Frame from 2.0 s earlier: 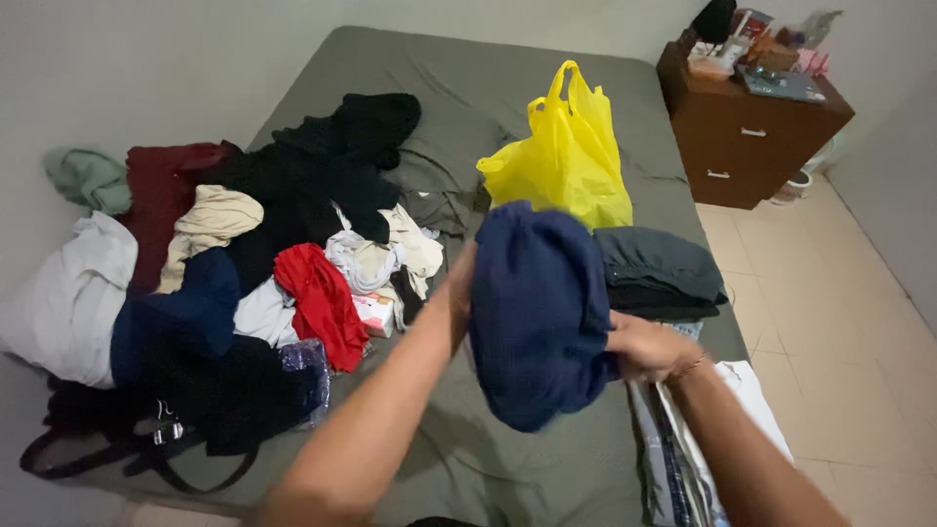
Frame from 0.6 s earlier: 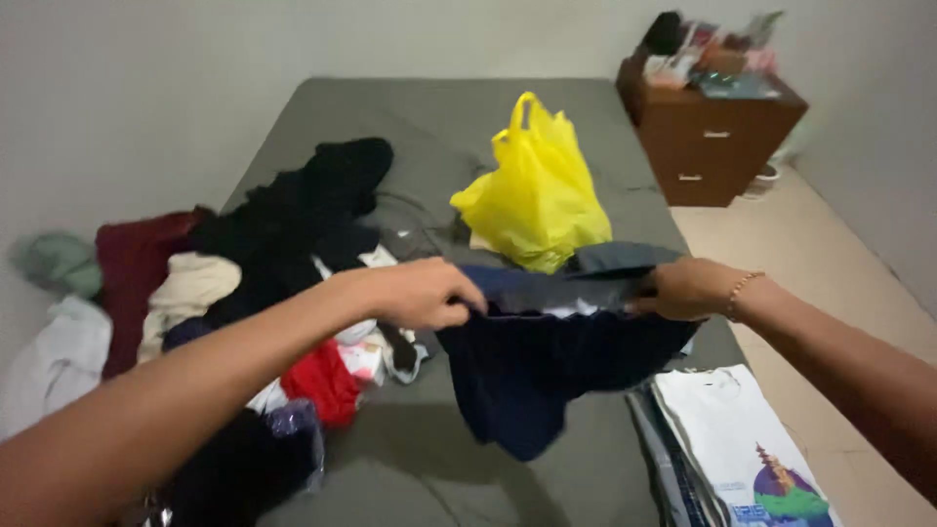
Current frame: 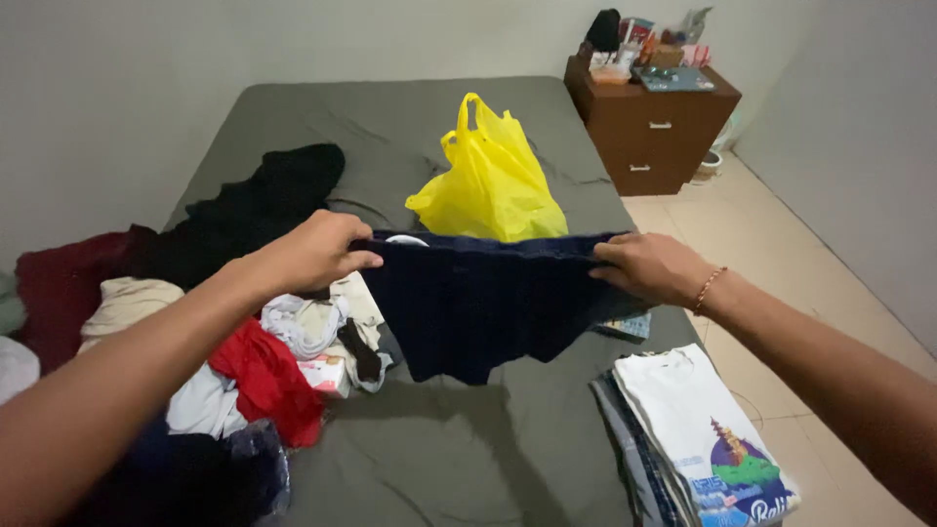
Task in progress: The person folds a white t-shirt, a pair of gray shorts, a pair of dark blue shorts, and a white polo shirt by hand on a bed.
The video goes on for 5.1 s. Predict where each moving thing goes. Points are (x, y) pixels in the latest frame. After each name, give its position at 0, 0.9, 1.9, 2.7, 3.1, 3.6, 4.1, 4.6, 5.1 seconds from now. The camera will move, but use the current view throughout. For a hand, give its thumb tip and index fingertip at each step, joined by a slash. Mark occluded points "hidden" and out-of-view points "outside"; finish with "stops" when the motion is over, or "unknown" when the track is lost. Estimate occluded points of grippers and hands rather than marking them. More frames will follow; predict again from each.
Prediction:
dark blue shorts: (490, 300) (492, 308) (481, 311) (477, 481) (479, 448) (469, 446) (491, 437) (578, 303) (590, 283)
left hand: (378, 264)/(365, 250) (361, 274)/(343, 259) (377, 288)/(370, 277) outside (413, 436)/(414, 423) (414, 413)/(397, 415) (450, 403)/(446, 415) (528, 269)/(534, 274) (554, 284)/(538, 282)
right hand: (593, 280)/(604, 268) (619, 278)/(639, 291) (585, 297)/(599, 278) outside (549, 436)/(551, 442) (524, 423)/(534, 427) (528, 410)/(527, 425) (631, 271)/(621, 278) (636, 278)/(646, 274)

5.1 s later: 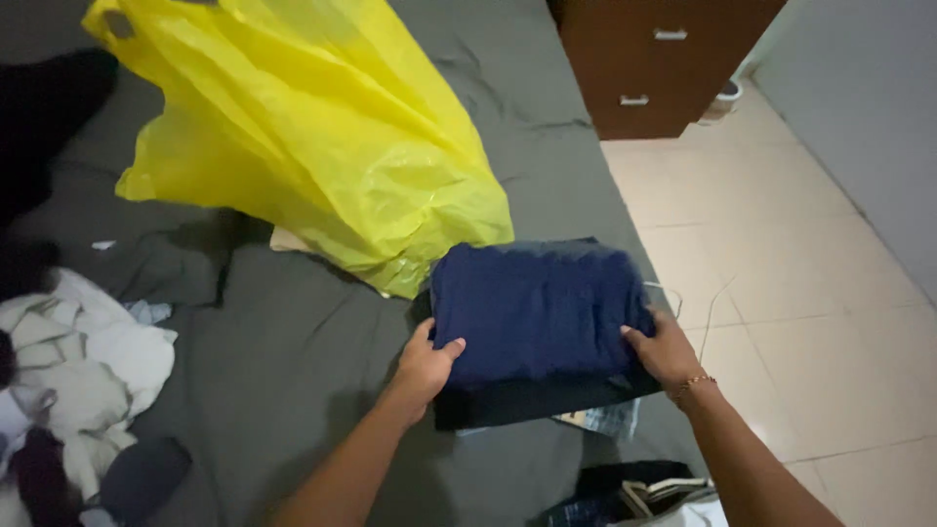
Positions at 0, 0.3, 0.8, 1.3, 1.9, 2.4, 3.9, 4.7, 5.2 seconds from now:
left hand: (462, 336)/(438, 318) (424, 399)/(413, 381) outside outside outside outside unknown
right hand: (622, 324)/(640, 308) (575, 352)/(596, 324) outside outside outside outside unknown

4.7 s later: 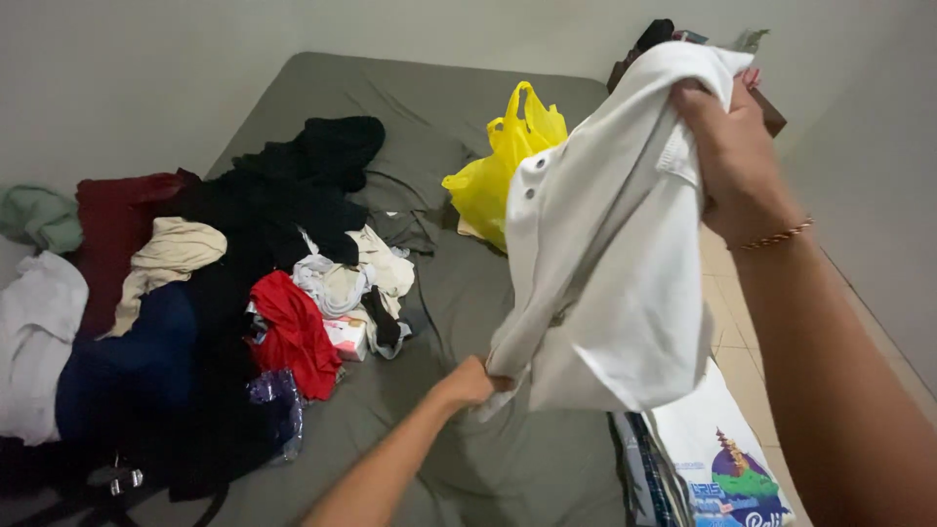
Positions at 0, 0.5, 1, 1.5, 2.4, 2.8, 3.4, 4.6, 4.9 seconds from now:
white polo shirt: (615, 242) (533, 378) (526, 398) (543, 363) (558, 365) (560, 360) (511, 370) (487, 373) (484, 358)
left hand: (511, 386)/(502, 373) (506, 325)/(513, 313) (527, 306)/(539, 310) (467, 314)/(467, 315) (542, 376)/(526, 369) (529, 344)/(534, 351) (554, 361)/(570, 363) (480, 273)/(502, 285) (478, 346)/(478, 319)
right hand: (683, 97)/(673, 76) (554, 316)/(563, 297) (549, 315)/(545, 320) (646, 258)/(641, 270) (611, 256)/(603, 265) (623, 279)/(636, 279) (516, 333)/(499, 324) (514, 300)/(493, 308) (554, 244)/(542, 250)

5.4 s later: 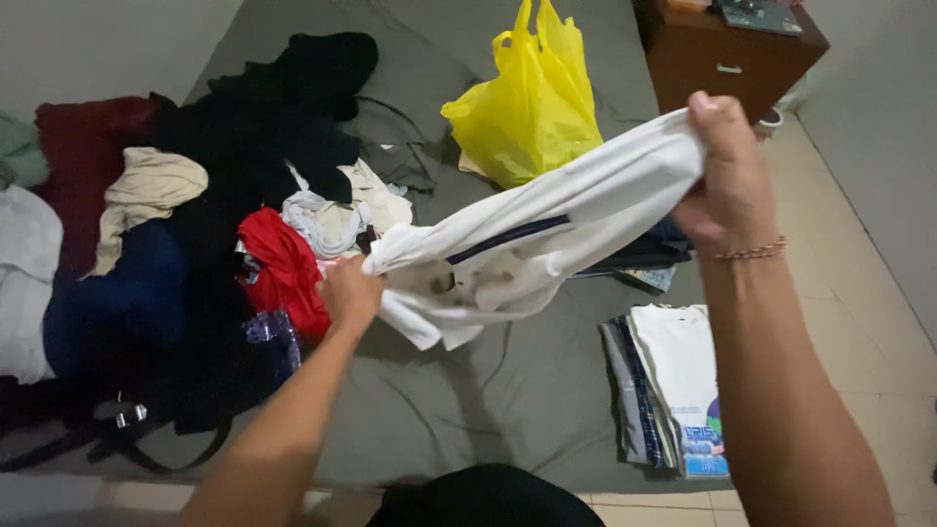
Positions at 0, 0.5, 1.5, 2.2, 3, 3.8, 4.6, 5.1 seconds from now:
white polo shirt: (520, 242) (495, 320) (532, 319) (499, 287) (501, 318) (515, 307) (549, 238) (597, 279)
left hand: (376, 275)/(369, 262) (460, 259)/(469, 267) (510, 248)/(528, 250) (391, 249)/(410, 256) (508, 210)/(521, 207) (528, 218)/(517, 192) (377, 271)/(369, 266) (416, 257)/(422, 263)
right hand: (707, 95)/(706, 124) (599, 242)/(602, 250) (509, 280)/(488, 279) (674, 200)/(676, 199) (508, 260)/(530, 193) (545, 197)/(534, 197) (720, 110)/(700, 99) (731, 117)/(709, 107)

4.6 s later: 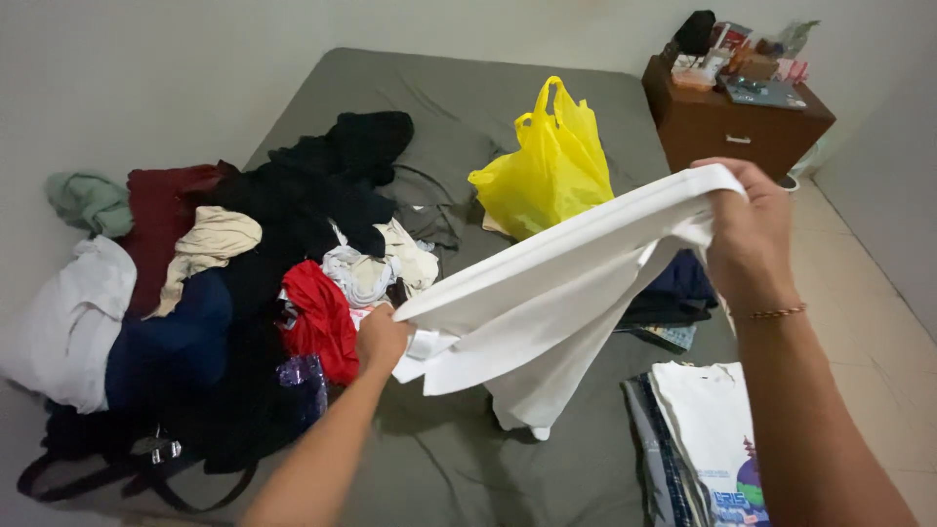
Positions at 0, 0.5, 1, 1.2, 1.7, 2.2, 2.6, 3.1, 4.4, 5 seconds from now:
white polo shirt: (564, 293) (609, 331) (605, 362) (613, 346) (628, 319) (614, 319) (565, 305) (533, 264) (504, 263) (512, 284)
left hand: (404, 322)/(397, 317) (441, 309)/(446, 315) (623, 318)/(618, 289) (633, 324)/(627, 298) (523, 385)/(526, 373) (452, 340)/(450, 314) (387, 246)/(377, 221) (352, 177)/(349, 167) (315, 139)/(316, 137) (325, 203)/(327, 214)
right hand: (708, 183)/(690, 173) (721, 188)/(701, 179) (681, 212)/(657, 216) (707, 197)/(680, 196) (791, 161)/(761, 158) (807, 179)/(787, 173) (774, 203)/(753, 200) (764, 212)/(750, 213) (756, 177)/(742, 180) (747, 206)/(733, 214)

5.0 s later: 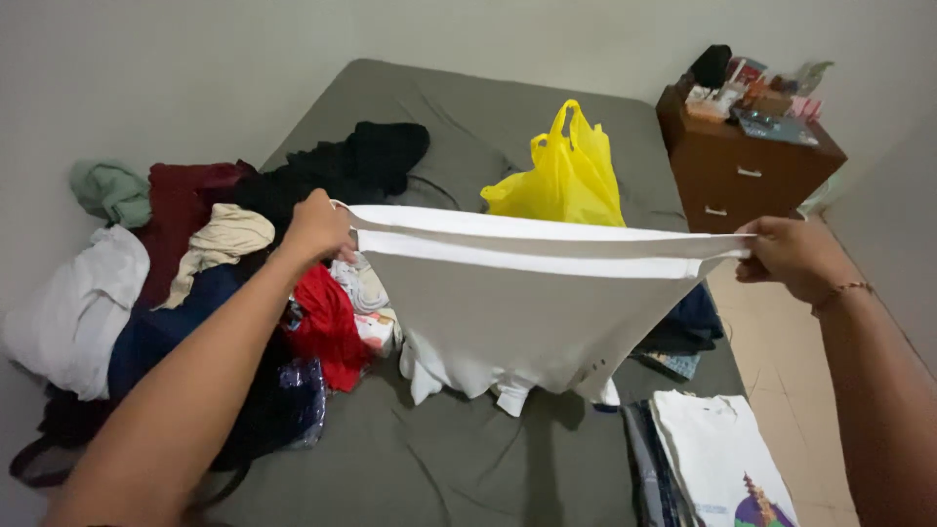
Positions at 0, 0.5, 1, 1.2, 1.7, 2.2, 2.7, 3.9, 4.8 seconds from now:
white polo shirt: (515, 300) (521, 299) (502, 270) (508, 269) (470, 291) (473, 337) (512, 308) (545, 370) (525, 355)
left hand: (338, 210)/(339, 221) (351, 203)/(355, 208) (320, 156)/(332, 151) (386, 184)/(401, 163) (475, 289)/(448, 237) (357, 275)/(342, 252) (304, 330)/(300, 321) (330, 339)/(386, 356) (308, 278)/(331, 286)
right hand: (749, 238)/(736, 244) (735, 241)/(739, 240) (756, 204)/(739, 205) (701, 198)/(707, 179) (530, 180)/(522, 187) (605, 217)/(604, 209) (671, 230)/(658, 234) (776, 262)/(753, 268) (741, 330)/(719, 336)

